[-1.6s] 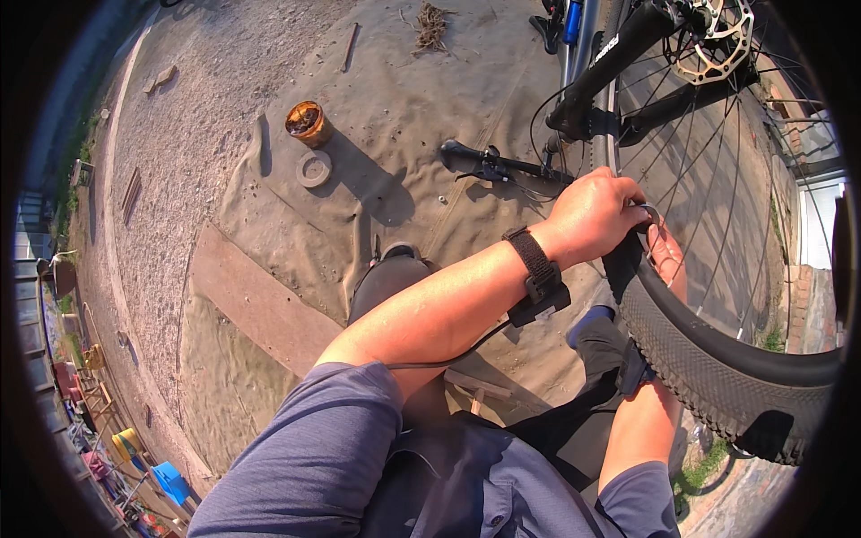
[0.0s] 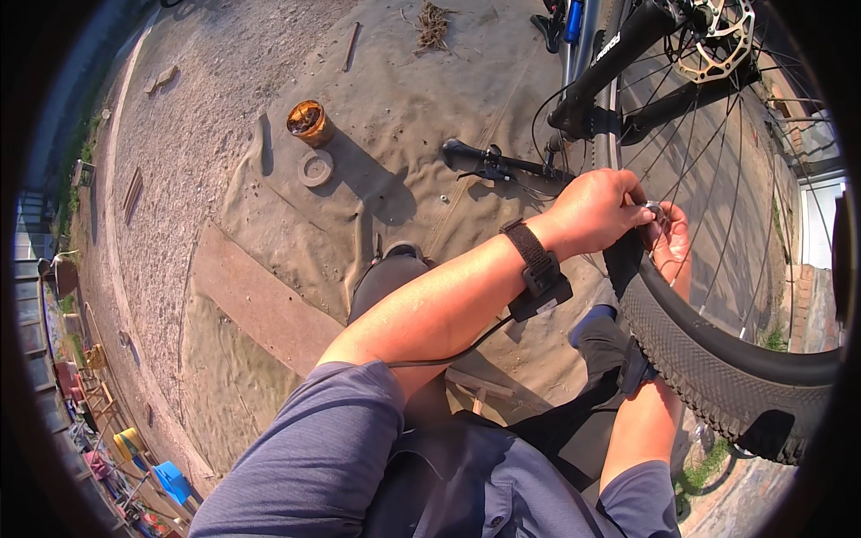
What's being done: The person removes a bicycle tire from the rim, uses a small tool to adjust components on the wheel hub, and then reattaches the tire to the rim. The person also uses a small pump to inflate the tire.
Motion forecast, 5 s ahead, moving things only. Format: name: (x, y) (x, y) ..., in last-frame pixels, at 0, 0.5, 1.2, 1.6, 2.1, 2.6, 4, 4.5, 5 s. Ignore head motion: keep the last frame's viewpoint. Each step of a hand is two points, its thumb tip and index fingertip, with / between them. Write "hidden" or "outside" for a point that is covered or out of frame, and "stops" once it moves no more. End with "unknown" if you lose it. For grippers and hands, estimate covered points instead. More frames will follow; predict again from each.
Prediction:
left hand: (646, 216)/(633, 207) (646, 217)/(629, 208) (645, 202)/(630, 209) (640, 198)/(621, 199) (639, 195)/(602, 188) (641, 198)/(606, 197) (642, 209)/(605, 200) (633, 183)/(616, 204) (630, 199)/(605, 196)

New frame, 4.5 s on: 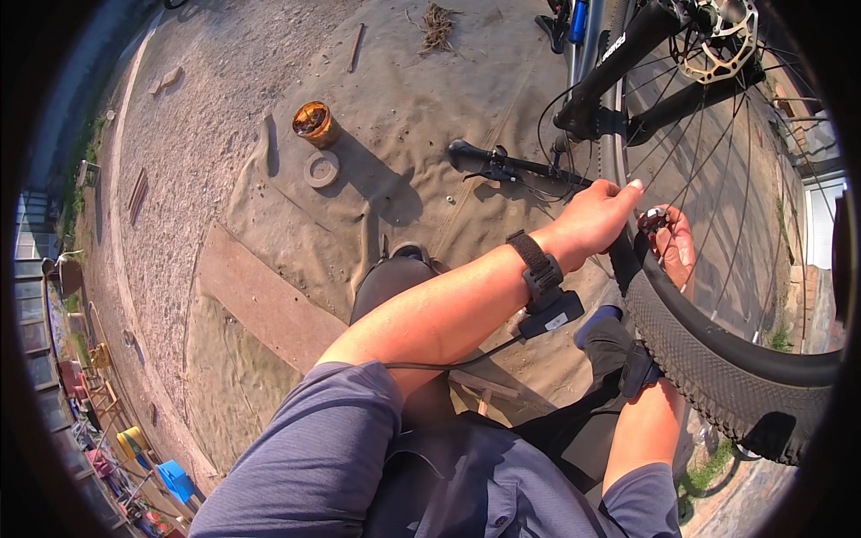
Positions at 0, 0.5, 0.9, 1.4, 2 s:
left hand: (638, 184)/(621, 205) (635, 200)/(610, 197) (633, 204)/(614, 199) stops
right hand: (659, 227)/(654, 209) (655, 221)/(651, 210) (644, 214)/(651, 210) (649, 217)/(647, 206) (657, 225)/(650, 201)

